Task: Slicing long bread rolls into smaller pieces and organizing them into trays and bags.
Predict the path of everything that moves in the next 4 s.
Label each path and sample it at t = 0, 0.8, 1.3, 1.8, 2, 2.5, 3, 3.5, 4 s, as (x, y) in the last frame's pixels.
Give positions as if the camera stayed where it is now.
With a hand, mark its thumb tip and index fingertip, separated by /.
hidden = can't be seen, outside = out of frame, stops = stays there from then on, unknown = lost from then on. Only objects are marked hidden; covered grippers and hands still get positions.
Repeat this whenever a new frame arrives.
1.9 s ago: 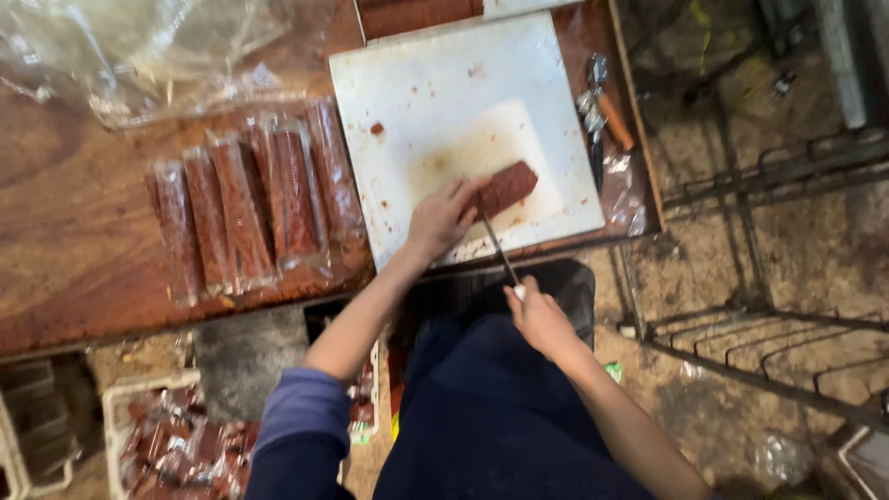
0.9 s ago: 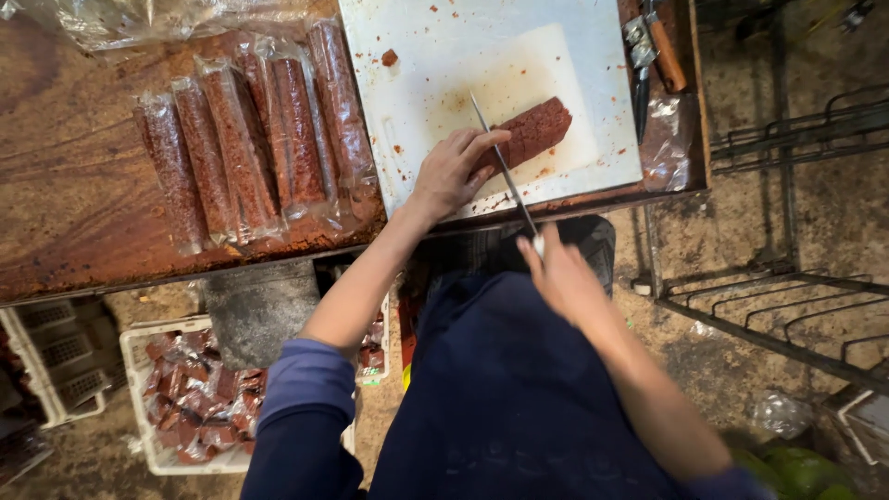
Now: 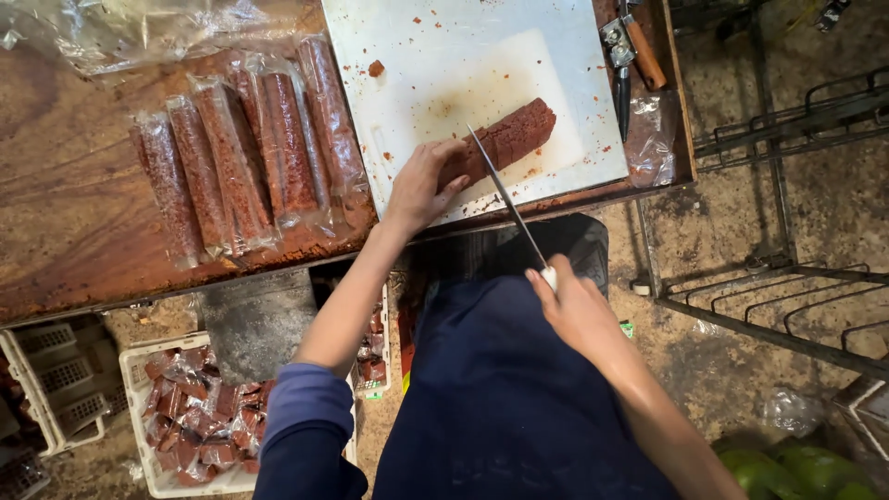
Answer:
white-handled knife: (517, 217) (455, 144) (498, 225) (485, 209) (484, 211) (455, 173) (477, 209) (469, 211) (428, 165)
left hand: (467, 179)/(461, 145) (467, 175)/(469, 148) (466, 181)/(459, 148) (457, 188)/(454, 158) (458, 187)/(459, 157) (452, 177)/(447, 149) (449, 192)/(433, 160) (449, 193)/(440, 163) (434, 188)/(426, 161)
right hand: (531, 276)/(544, 277) (470, 195)/(487, 194) (509, 273)/(523, 277) (507, 263)/(521, 271) (504, 268)/(519, 275) (470, 227)/(485, 227) (498, 268)/(511, 272) (493, 267)/(506, 273) (444, 211)/(463, 211)

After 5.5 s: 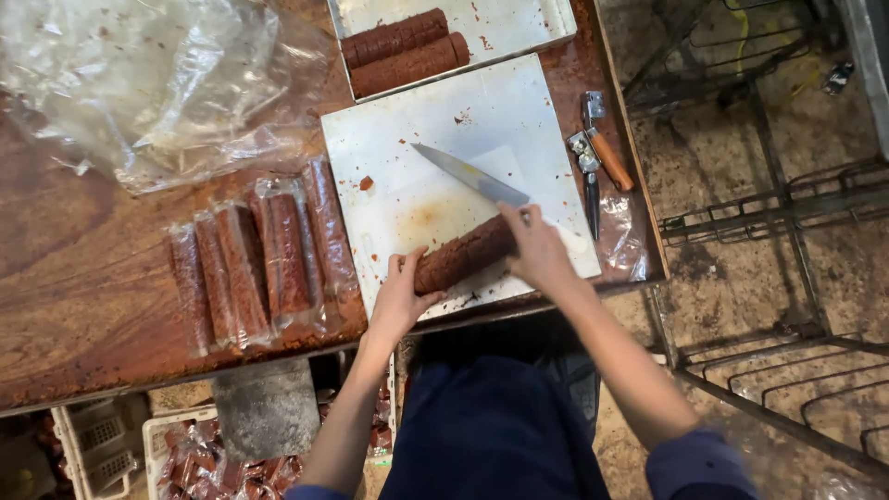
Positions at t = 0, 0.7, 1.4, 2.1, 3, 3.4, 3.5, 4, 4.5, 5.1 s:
white-handled knife: (489, 185) (489, 185) (489, 185) (489, 185) (489, 185) (489, 185) (489, 185) (489, 185) (489, 185) (537, 201)
brown bread roll: (465, 254) outside (389, 6) (389, 6) (389, 6) (389, 6) (389, 6) (389, 6) (389, 6) hidden
brown bread roll: hidden outside outside (637, 38) (505, 305) (507, 299) (503, 299) (515, 303) (476, 281) (460, 268)
clear plastic wrapper: hidden outside outside (648, 31) (306, 99) (150, 130) (148, 144) stops
round brown bread slice: (460, 49) (460, 49) (539, 7) (475, 49) stops
left hand: (445, 297)/(427, 248) (387, 3)/outside outside (582, 100)/(589, 47) unknown
right hand: (510, 262)/(502, 211) outside (533, 18)/(530, 1) (615, 64)/(577, 55) (540, 282)/(503, 272) (538, 293)/(499, 274) (538, 294)/(500, 268) (537, 287)/(509, 261) (548, 239)/(555, 208) (542, 267)/(549, 251)

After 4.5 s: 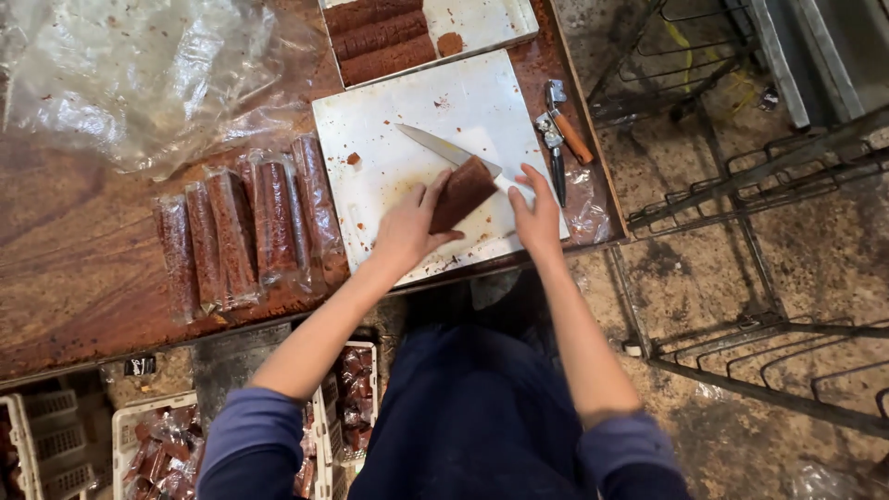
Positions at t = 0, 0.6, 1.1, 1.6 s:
white-handled knife: (461, 157) (501, 156) (485, 214) (495, 234)
brown bread roll: (447, 206) (435, 215) stops
left hand: (464, 234)/(446, 172) (461, 232)/(456, 185) (471, 219)/(482, 181) (475, 218)/(485, 179)
right hand: (513, 190)/(518, 165) (509, 217)/(516, 206) (503, 264)/(514, 267) (511, 286)/(525, 296)

